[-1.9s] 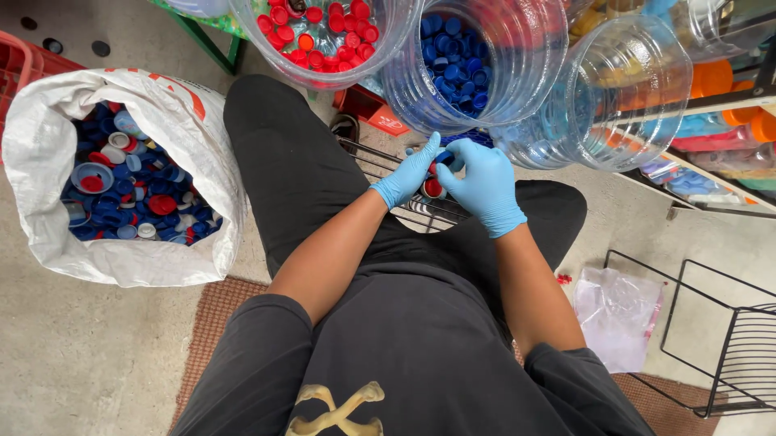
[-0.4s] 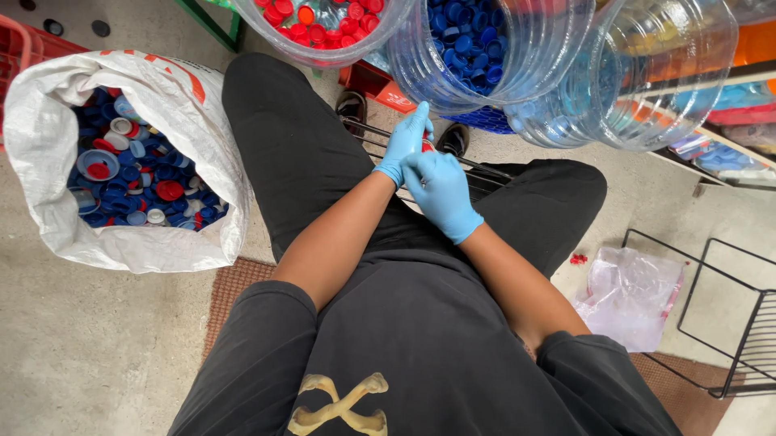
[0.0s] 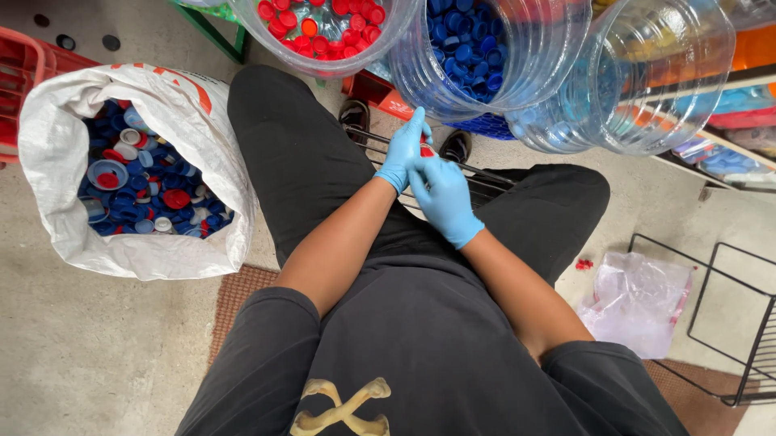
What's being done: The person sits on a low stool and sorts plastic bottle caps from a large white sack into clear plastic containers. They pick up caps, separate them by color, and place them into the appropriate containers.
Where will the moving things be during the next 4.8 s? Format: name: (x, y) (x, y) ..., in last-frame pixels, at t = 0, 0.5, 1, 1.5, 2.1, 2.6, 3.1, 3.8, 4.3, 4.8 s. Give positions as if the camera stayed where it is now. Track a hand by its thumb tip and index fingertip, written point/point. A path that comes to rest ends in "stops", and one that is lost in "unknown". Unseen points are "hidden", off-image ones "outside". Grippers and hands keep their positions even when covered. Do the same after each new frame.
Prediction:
red bottle cap: hidden hidden (433, 153) (435, 168) (432, 170) (438, 182) (656, 210) hidden hidden hidden
white bottle cap: hidden hidden (432, 155) hidden hidden hidden (432, 165) (434, 165) (551, 115) hidden
left hand: (423, 109)/(430, 135) (421, 104)/(431, 130) (425, 101)/(439, 126) (439, 110)/(448, 142) (439, 110)/(444, 141) (443, 113)/(447, 145) (431, 106)/(442, 142) (426, 107)/(443, 138) (433, 107)/(449, 136) (449, 132)/(454, 137)
right hand: (410, 170)/(412, 172) (420, 151)/(419, 150) (436, 160)/(434, 141) (435, 180)/(435, 162) (435, 177)/(434, 162) (435, 183)/(441, 175) (672, 192)/(660, 203) (431, 181)/(431, 149) (523, 116)/(560, 85) outside/(770, 123)

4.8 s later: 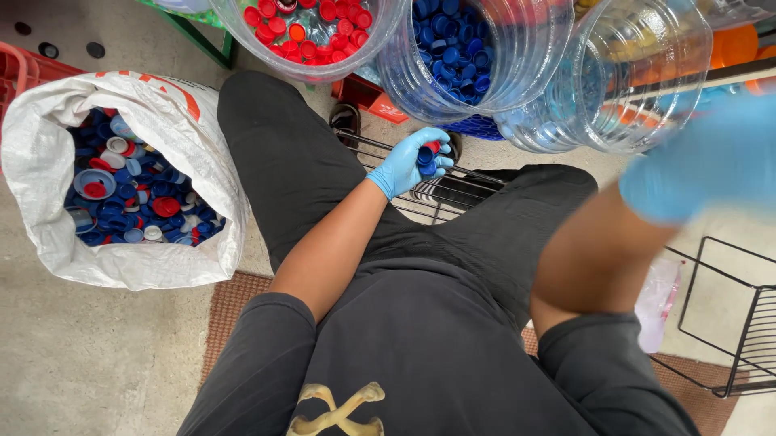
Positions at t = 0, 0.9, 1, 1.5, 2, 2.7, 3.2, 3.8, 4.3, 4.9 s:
handful of red and blue bottle caps: (428, 159) (431, 166) (430, 168) (429, 163) (430, 168) (429, 165) (429, 163) (447, 170) (444, 175) (442, 179)
blue bottle cap with pale liner: (426, 155) (439, 49) (441, 35) hidden hidden outside (490, 29) (469, 159) (466, 162) (462, 162)
left hand: (442, 133)/(447, 139) (440, 151)/(451, 145) (439, 151)/(449, 145) (436, 148)/(444, 141) (439, 151)/(449, 144) (435, 149)/(449, 141) (442, 142)/(450, 137) (465, 154)/(475, 143) (463, 160)/(470, 153) (455, 156)/(463, 164)
right hand: (772, 126)/(752, 119) (492, 51)/(480, 42) (469, 37)/(457, 22) (443, 47)/(447, 38) (450, 46)/(456, 48) outside (494, 44)/(488, 4) (468, 165)/(477, 147) (467, 166)/(476, 153) (462, 166)/(473, 149)

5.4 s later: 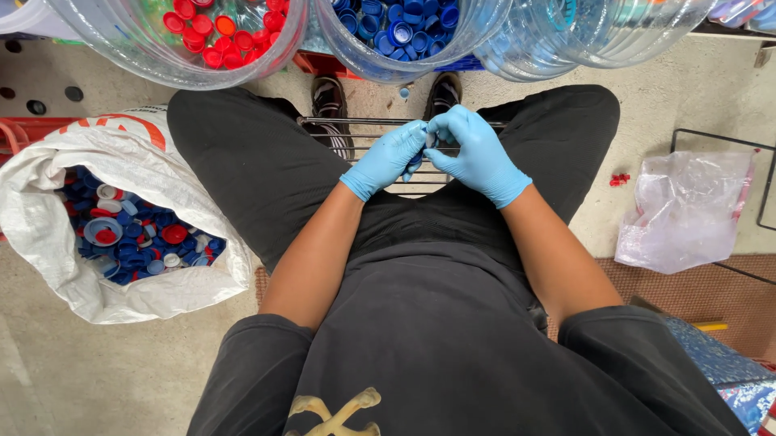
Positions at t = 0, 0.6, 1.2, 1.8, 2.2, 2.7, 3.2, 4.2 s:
handful of red and blue bottle caps: (415, 160) (412, 161) (413, 171) (416, 169) (413, 162) (415, 159) (393, 141) (399, 132)
blue bottle cap with pale liner: (430, 139) (428, 135) (431, 152) (435, 160) (431, 153) (433, 154) (504, 70) hidden
left hand: (423, 127)/(431, 143) (422, 121)/(428, 138) (426, 144)/(436, 148) (436, 157)/(440, 161) (432, 146)/(430, 158) (438, 156)/(430, 160) (395, 96)/(414, 113) (405, 116)/(416, 105)
right hand: (425, 151)/(427, 132) (425, 144)/(426, 121) (421, 158)/(424, 143) (426, 176)/(435, 157) (423, 166)/(428, 144) (433, 173)/(432, 151) (505, 70)/(504, 58) (460, 11)/outside

